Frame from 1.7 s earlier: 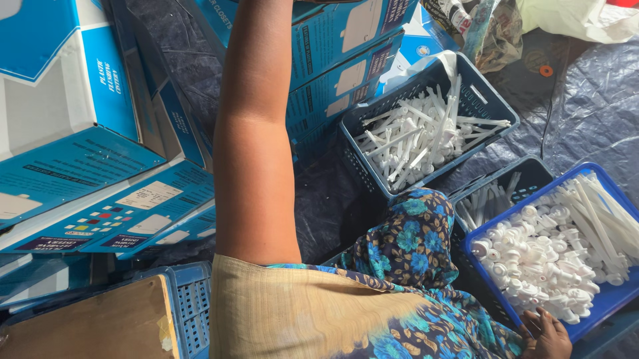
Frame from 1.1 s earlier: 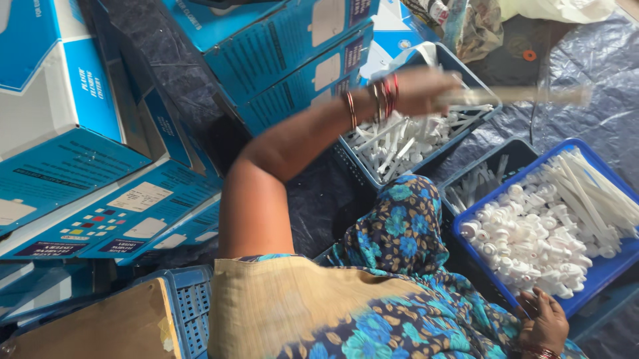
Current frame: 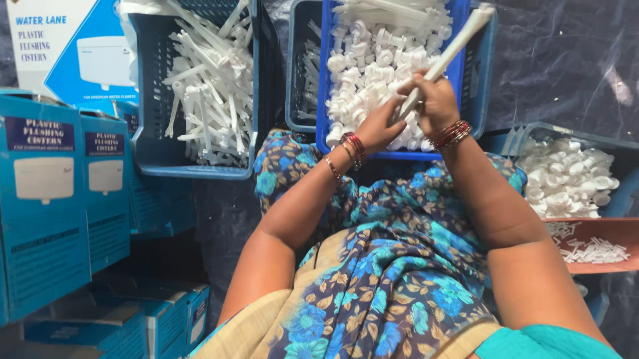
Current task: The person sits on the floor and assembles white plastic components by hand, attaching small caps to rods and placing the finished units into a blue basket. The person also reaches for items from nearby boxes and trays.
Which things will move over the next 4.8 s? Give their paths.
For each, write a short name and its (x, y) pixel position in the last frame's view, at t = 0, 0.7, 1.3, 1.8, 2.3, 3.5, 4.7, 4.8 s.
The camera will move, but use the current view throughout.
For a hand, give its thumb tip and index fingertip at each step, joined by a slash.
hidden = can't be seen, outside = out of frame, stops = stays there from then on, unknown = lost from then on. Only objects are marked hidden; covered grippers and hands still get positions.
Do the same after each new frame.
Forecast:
long white plastic rod: (441, 64) (436, 41) (450, 61) (440, 68) (421, 71) (448, 91) (403, 69) (393, 65)
small white plastic cap: hidden (387, 87) (392, 81) (387, 89) (385, 88) (397, 87) (352, 72) (352, 70)
left hand: (408, 120)/(406, 96) (400, 93)/(385, 65) (407, 89)/(395, 67) (403, 96)/(400, 81) (399, 90)/(397, 76) (402, 94)/(396, 78) (357, 74)/(361, 68) (349, 75)/(352, 71)
right hand: (418, 69)/(418, 64) (411, 67)/(413, 70) (446, 68)/(446, 58) (421, 82)/(431, 70) (417, 84)/(424, 60) (408, 94)/(405, 79) unknown

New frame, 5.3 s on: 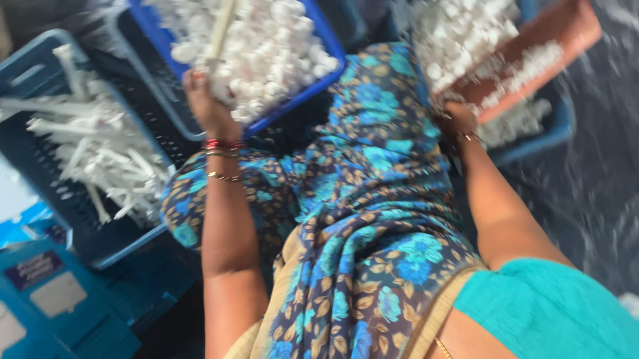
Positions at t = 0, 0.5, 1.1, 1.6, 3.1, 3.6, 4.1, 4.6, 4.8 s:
long white plastic rod: (222, 25) (250, 5) (217, 20) (232, 9) outside outside (319, 25) (324, 30) (319, 32)
small white plastic cap: (208, 80) (207, 74) (206, 66) (203, 58) hidden hidden hidden (248, 50) (247, 50)
left hand: (199, 70)/(198, 62) (217, 34)/(217, 22) (193, 57)/(200, 56) (199, 53)/(202, 48) (228, 40)/(237, 33) (246, 41)/(238, 33) (241, 40)/(241, 40) (260, 48)/(240, 37) (265, 50)/(242, 40)
right hand: (427, 109)/(437, 106) (447, 45)/(453, 50) (428, 138)/(426, 134) (427, 89)/(425, 87) (251, 43)/(254, 43) (247, 39)/(247, 39) (255, 64)/(250, 36) (251, 59)/(255, 41) (250, 58)/(250, 42)

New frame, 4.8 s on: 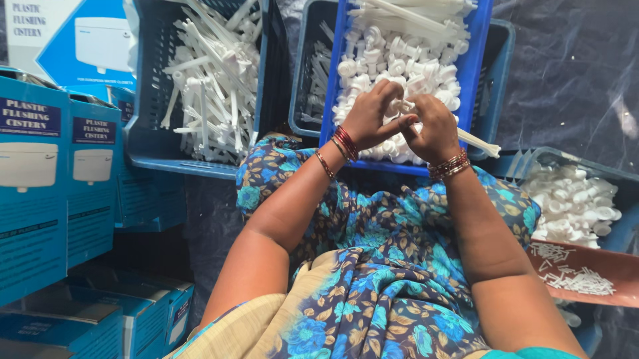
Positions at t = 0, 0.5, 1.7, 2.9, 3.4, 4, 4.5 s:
long white plastic rod: (456, 132) (456, 132) (225, 46) stops
long white plastic rod: hidden hidden hidden (468, 44) (488, 82) (467, 111) (469, 110)
small white plastic cap: hidden hidden hidden (397, 83) (406, 76) (409, 82) (411, 90)
left hand: (415, 119)/(401, 96) (417, 114)/(400, 97) (346, 50)/(329, 52) (408, 98)/(397, 75) (415, 86)/(409, 62) (417, 92)/(416, 74) (417, 98)/(412, 81)
right hand: (398, 115)/(406, 103) (396, 109)/(409, 104) (417, 43)/(431, 3) (450, 73)/(460, 64) (455, 85)/(478, 61) (438, 92)/(443, 74) (424, 100)/(425, 85)

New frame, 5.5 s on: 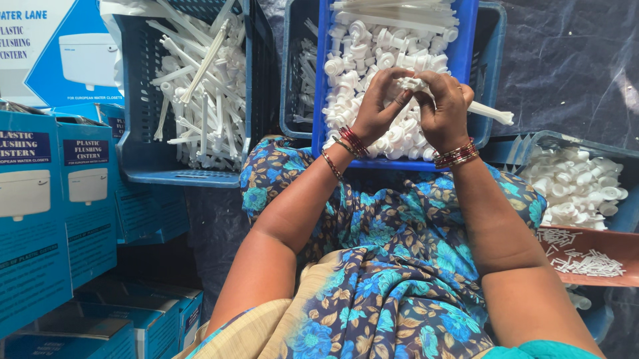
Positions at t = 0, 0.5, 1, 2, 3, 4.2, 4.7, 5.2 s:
long white plastic rod: (461, 103) (464, 103) (463, 100) (406, 76) (403, 54) (475, 31) (472, 29) (463, 45)
small white plastic cap: (403, 85) (402, 89) (393, 93) (341, 71) (345, 65) (392, 73) (391, 71) hidden
left hand: (411, 93)/(409, 74) (406, 95)/(400, 79) (395, 99)/(390, 87) (358, 79)/(360, 69) (355, 67)/(360, 66) (387, 64)/(391, 70) (385, 66)/(390, 71) (396, 76)/(394, 71)
right hand: (417, 93)/(417, 77) (416, 97)/(411, 80) (403, 100)/(401, 86) (535, 115)/(542, 112) (502, 229)/(508, 232) (392, 81)/(396, 79) (392, 82)/(396, 84) (402, 84)/(399, 85)

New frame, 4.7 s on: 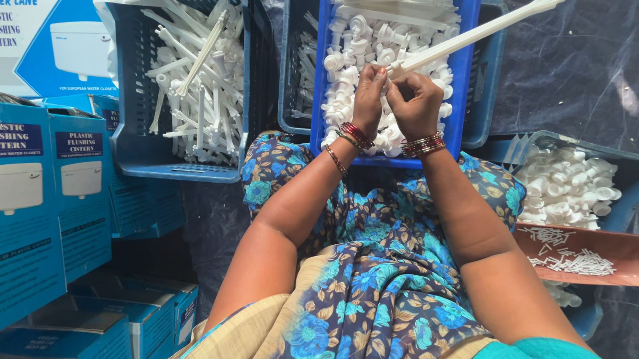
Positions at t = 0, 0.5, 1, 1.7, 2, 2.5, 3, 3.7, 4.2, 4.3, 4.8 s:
long white plastic rod: (474, 35) (465, 51) (472, 69) (461, 118) (461, 115) (194, 58) (199, 52) stops
long white plastic rod: hidden hidden hidden hidden hidden hidden hidden (384, 39) (420, 40) (423, 19) (451, 28)
small white plastic cap: (390, 73) hidden hidden hidden hidden (250, 37) hidden hidden hidden hidden hidden
left hand: (385, 67)/(389, 72) (395, 79)/(393, 74) (393, 75)/(392, 72) (398, 88)/(394, 80) (394, 86)/(387, 80) (298, 48)/(258, 53) (326, 46)/(301, 45) (338, 42)/(321, 43) (354, 42)/(347, 46) (373, 49)/(376, 54) (391, 83)/(383, 66)
right hand: (390, 85)/(395, 87) (401, 87)/(398, 87) (396, 92)/(414, 75) (391, 106)/(402, 87) (391, 97)/(402, 83) (410, 77)/(424, 61) (406, 29)/outside (412, 57)/(419, 49) (414, 72)/(433, 65) (411, 71)/(426, 59) (432, 74)/(441, 59)

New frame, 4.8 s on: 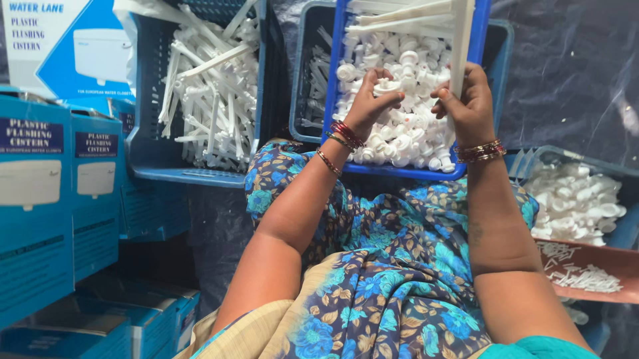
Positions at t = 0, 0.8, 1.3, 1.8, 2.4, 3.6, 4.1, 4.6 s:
long white plastic rod: (460, 45) (446, 81) (453, 108) (463, 108) (471, 107) (450, 54) (449, 44) (458, 39)
small white plastic cap: (386, 88) (390, 91) (401, 94) (405, 95) (406, 98) (382, 94) (383, 89) (387, 86)
left hand: (402, 95)/(394, 79) (412, 101)/(404, 83) (412, 102)/(408, 85) (412, 103)/(409, 87) (410, 105)/(404, 91) (381, 78)/(391, 77) (381, 70)/(390, 71) (383, 70)/(392, 72)
right hand: (442, 88)/(451, 73) (444, 94)/(447, 79) (422, 105)/(420, 89) (418, 106)/(418, 89) (417, 107)/(417, 92) (512, 238)/(520, 241) (488, 233)/(503, 239) (516, 236)/(530, 235)

